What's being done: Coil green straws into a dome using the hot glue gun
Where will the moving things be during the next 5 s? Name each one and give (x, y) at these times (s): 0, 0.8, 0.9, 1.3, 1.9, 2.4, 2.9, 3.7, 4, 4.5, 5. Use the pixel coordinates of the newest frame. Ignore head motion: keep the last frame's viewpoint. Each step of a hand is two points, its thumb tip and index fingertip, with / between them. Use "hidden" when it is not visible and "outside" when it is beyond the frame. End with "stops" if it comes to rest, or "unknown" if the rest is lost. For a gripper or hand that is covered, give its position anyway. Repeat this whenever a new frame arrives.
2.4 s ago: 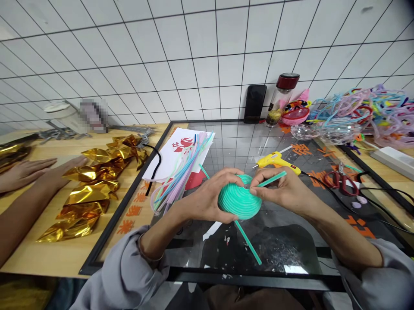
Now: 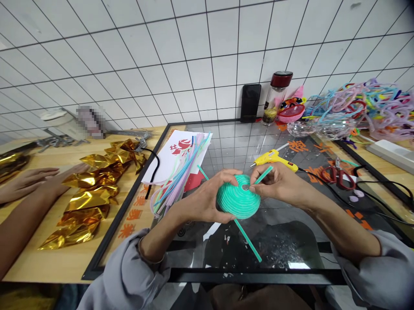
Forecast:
left hand: (235, 222)/(238, 189) (234, 222)/(241, 189) (234, 222)/(241, 189) (236, 222)/(242, 188) (237, 223)/(242, 188) (235, 221)/(241, 191) (235, 221)/(240, 194) (238, 224)/(239, 184) (239, 222)/(239, 184) (239, 221)/(242, 182) (238, 220)/(235, 179)
right hand: (246, 193)/(252, 189) (245, 194)/(251, 188) (244, 195)/(251, 187) (245, 192)/(244, 186) (245, 192)/(245, 184) (245, 192)/(244, 186) (245, 192)/(245, 186) (246, 191)/(247, 186) (247, 190)/(247, 184) stops

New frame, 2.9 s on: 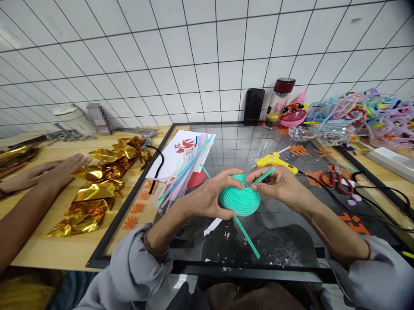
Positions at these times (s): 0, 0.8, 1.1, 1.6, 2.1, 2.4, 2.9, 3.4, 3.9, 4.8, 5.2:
left hand: (235, 218)/(242, 191) (238, 221)/(240, 182) (239, 219)/(241, 182) (240, 217)/(243, 181) (239, 217)/(237, 177) (238, 219)/(239, 184) (237, 214)/(244, 184) (235, 214)/(245, 188) (243, 225)/(245, 186) (247, 221)/(245, 186) (247, 223)/(244, 180)

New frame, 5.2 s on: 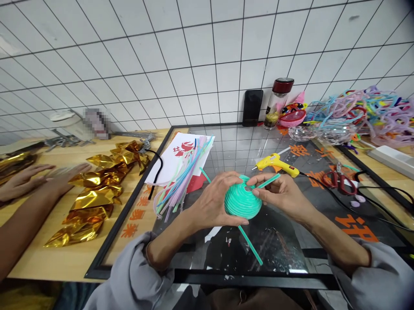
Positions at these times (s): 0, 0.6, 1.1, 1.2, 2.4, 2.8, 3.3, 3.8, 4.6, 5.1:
left hand: (248, 228)/(244, 184) (247, 229)/(247, 189) (248, 228)/(247, 189) (248, 227)/(248, 189) (245, 223)/(248, 192) (245, 224)/(248, 196) (245, 223)/(247, 191) (245, 222)/(249, 190) (244, 200)/(245, 190) (245, 200)/(245, 192)
right hand: (249, 193)/(248, 188) (249, 193)/(248, 188) (249, 195)/(248, 188) (249, 194)/(248, 188) (247, 194)/(248, 189) (248, 193)/(248, 189) (248, 193)/(249, 188) (247, 195)/(249, 190) (246, 193)/(250, 188) (252, 195)/(258, 192)

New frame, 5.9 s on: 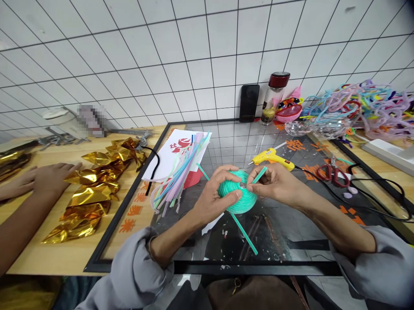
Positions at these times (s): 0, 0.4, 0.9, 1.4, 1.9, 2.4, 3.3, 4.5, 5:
left hand: (241, 193)/(240, 185) (241, 189)/(240, 185) (239, 189)/(236, 177) (237, 187)/(231, 171) (239, 191)/(233, 173) (240, 191)/(233, 171) (240, 191)/(231, 168) stops
right hand: (246, 189)/(251, 190) (249, 191)/(249, 191) (265, 183)/(241, 181) (256, 178)/(233, 182) (252, 181)/(233, 184) (243, 187)/(229, 178) (261, 185)/(234, 177) (241, 189)/(229, 179) (241, 187)/(230, 180)

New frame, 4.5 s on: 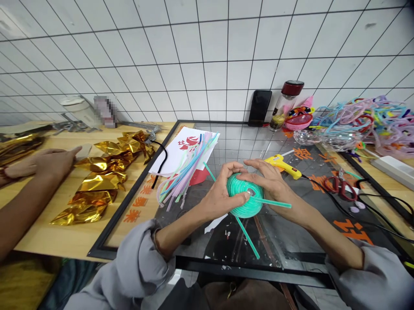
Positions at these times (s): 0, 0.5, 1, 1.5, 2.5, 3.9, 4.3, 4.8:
green coiled straw dome: (245, 195) (245, 196) (244, 194) (242, 192) (244, 192) (241, 184) stops
left hand: (249, 195)/(241, 170) (250, 196)/(241, 170) (248, 194)/(239, 168) (245, 191)/(236, 167) (252, 219)/(249, 186) (248, 203)/(238, 169) stops
right hand: (248, 191)/(236, 181) (248, 189)/(237, 182) (253, 190)/(236, 181) (266, 189)/(244, 180) (258, 192)/(260, 195) (278, 166)/(283, 165) (278, 169)/(290, 165) (272, 170)/(283, 167)

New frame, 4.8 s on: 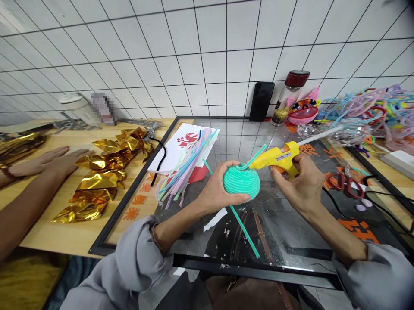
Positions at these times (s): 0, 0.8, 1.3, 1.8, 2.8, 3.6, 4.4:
left hand: (251, 200)/(239, 166) (250, 205)/(242, 169) stops
right hand: (274, 167)/(285, 164) (278, 167)/(287, 167) (277, 168)/(290, 171) stops

